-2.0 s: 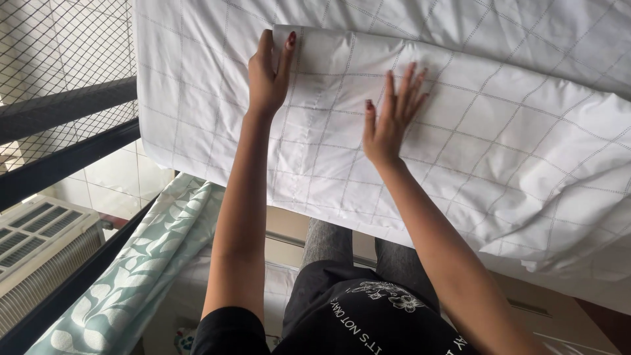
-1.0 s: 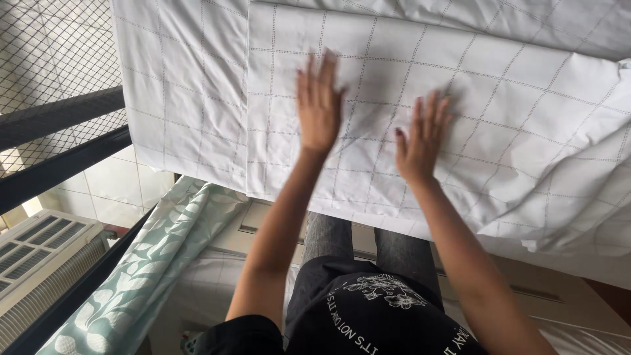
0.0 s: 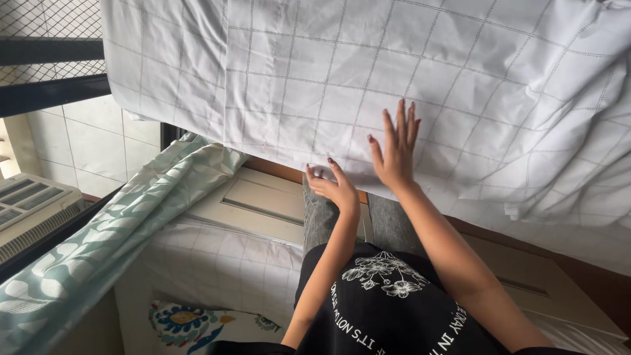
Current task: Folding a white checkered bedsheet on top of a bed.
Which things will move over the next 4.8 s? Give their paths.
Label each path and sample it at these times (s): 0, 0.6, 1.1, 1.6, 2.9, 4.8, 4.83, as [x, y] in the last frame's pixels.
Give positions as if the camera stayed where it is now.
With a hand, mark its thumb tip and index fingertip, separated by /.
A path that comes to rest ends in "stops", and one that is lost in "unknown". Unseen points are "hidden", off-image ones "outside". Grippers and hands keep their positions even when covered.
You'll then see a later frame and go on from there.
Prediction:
white checkered bedsheet: [454, 99] [456, 120] [453, 121] [476, 108] [566, 117] [595, 22] [595, 22]
left hand: [332, 161]/[305, 166] [402, 182]/[404, 182] [385, 181]/[389, 186] [337, 166]/[306, 172] [524, 179]/[477, 180] outside outside
right hand: [371, 137]/[385, 109] [526, 69]/[557, 38] [537, 69]/[553, 61] [444, 166]/[485, 157] outside unknown

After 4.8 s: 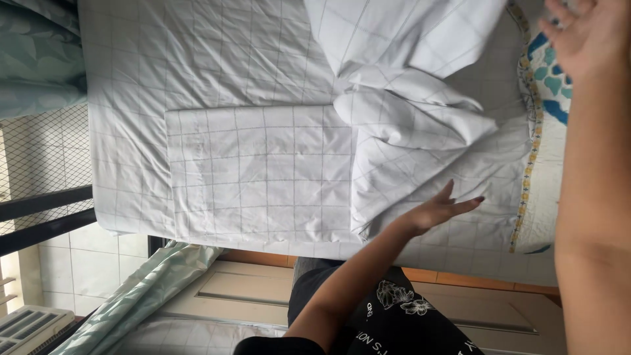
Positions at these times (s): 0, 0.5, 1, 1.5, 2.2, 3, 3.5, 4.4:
white checkered bedsheet: [360, 123] [360, 123] [289, 148] [267, 151] [257, 179] [364, 204] [363, 210] [368, 247]
left hand: [466, 199]/[458, 183] [221, 201]/[213, 197] [177, 198]/[146, 191] [169, 210]/[161, 209] [157, 310]/[153, 287] [368, 281]/[369, 274] [366, 277]/[369, 268] [274, 280]/[273, 271]

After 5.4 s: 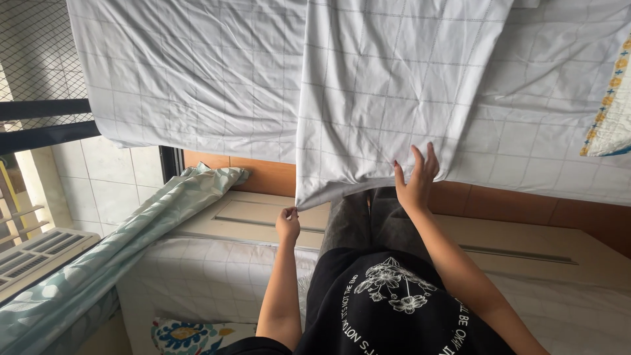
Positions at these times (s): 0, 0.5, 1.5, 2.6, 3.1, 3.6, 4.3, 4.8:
white checkered bedsheet: [389, 89] [391, 85] [384, 98] [387, 117] [399, 89] [396, 76] [397, 70] [397, 47]
left hand: [294, 207]/[293, 208] [311, 134]/[293, 133] [298, 180]/[296, 179] [300, 226]/[306, 215] [293, 153]/[305, 142] [306, 115]/[293, 103] [316, 135]/[308, 125] [306, 97]/[305, 102]
right hand: [399, 165]/[417, 149] [434, 151]/[443, 153] [440, 198]/[440, 192] [454, 235]/[448, 232] [504, 156]/[495, 151] [470, 115]/[478, 106] [472, 129]/[478, 133] [467, 117]/[470, 107]

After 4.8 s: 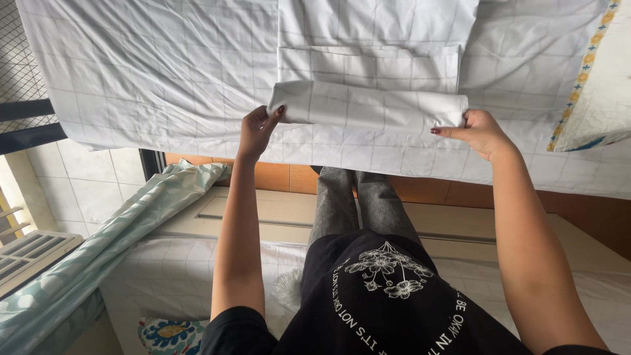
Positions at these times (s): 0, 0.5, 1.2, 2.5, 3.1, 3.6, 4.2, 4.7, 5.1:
white checkered bedsheet: [373, 59] outside [380, 80] [372, 97] [372, 88] stops
left hand: [282, 111]/[282, 116] outside [298, 153]/[296, 157] [288, 114]/[286, 108] [279, 110]/[288, 115] [278, 79]/[288, 87] [275, 59]/[280, 67] [291, 92]/[277, 86] [291, 103]/[288, 101]
right hand: [442, 129]/[445, 118] [575, 12]/outside [446, 150]/[447, 150] [455, 111]/[452, 109] [456, 118]/[454, 118] [461, 73]/[446, 80] [465, 52]/[459, 67] [458, 88]/[469, 85] [414, 105]/[434, 86]

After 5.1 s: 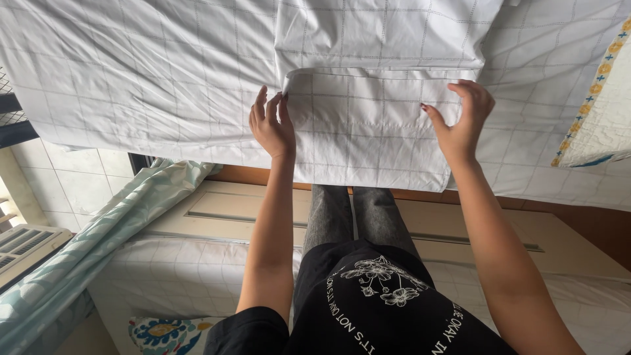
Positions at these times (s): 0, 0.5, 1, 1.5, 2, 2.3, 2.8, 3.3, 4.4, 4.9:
white checkered bedsheet: [375, 84] [361, 91] [367, 101] [372, 92] [370, 96] [371, 97] [374, 105] [376, 111] [374, 100] [372, 101]
left hand: [285, 100]/[281, 97] [329, 202]/[330, 198] [276, 135]/[272, 128] [286, 106]/[280, 121] [289, 170]/[285, 168] [283, 179]/[279, 179] [281, 184]/[277, 181] [286, 204]/[285, 206] [275, 122]/[276, 124] [277, 114]/[278, 116]
right hand: [425, 108]/[450, 89] [383, 138]/[356, 136] [451, 106]/[459, 95] [457, 82]/[461, 84] [462, 82]/[467, 81] [451, 132]/[473, 124] [428, 189]/[434, 192] [423, 215]/[431, 215] [465, 124]/[472, 121] [463, 82]/[459, 90]

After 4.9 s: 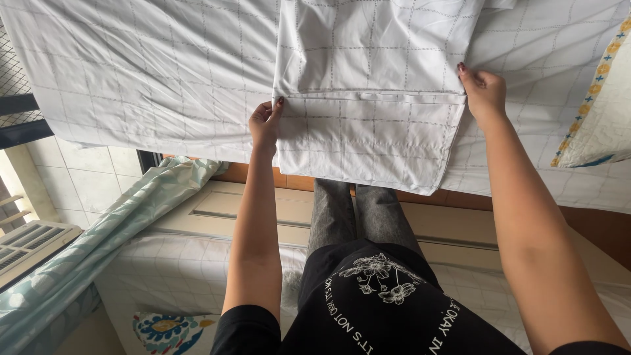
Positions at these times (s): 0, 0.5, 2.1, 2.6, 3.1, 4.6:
white checkered bedsheet: [373, 89] [370, 95] [370, 94] hidden [440, 25] hidden
left hand: [280, 102]/[281, 105] [278, 103]/[279, 105] [169, 180]/[145, 177] unknown
right hand: [462, 69]/[459, 78] [471, 61]/[474, 70] [599, 172]/[625, 151] unknown

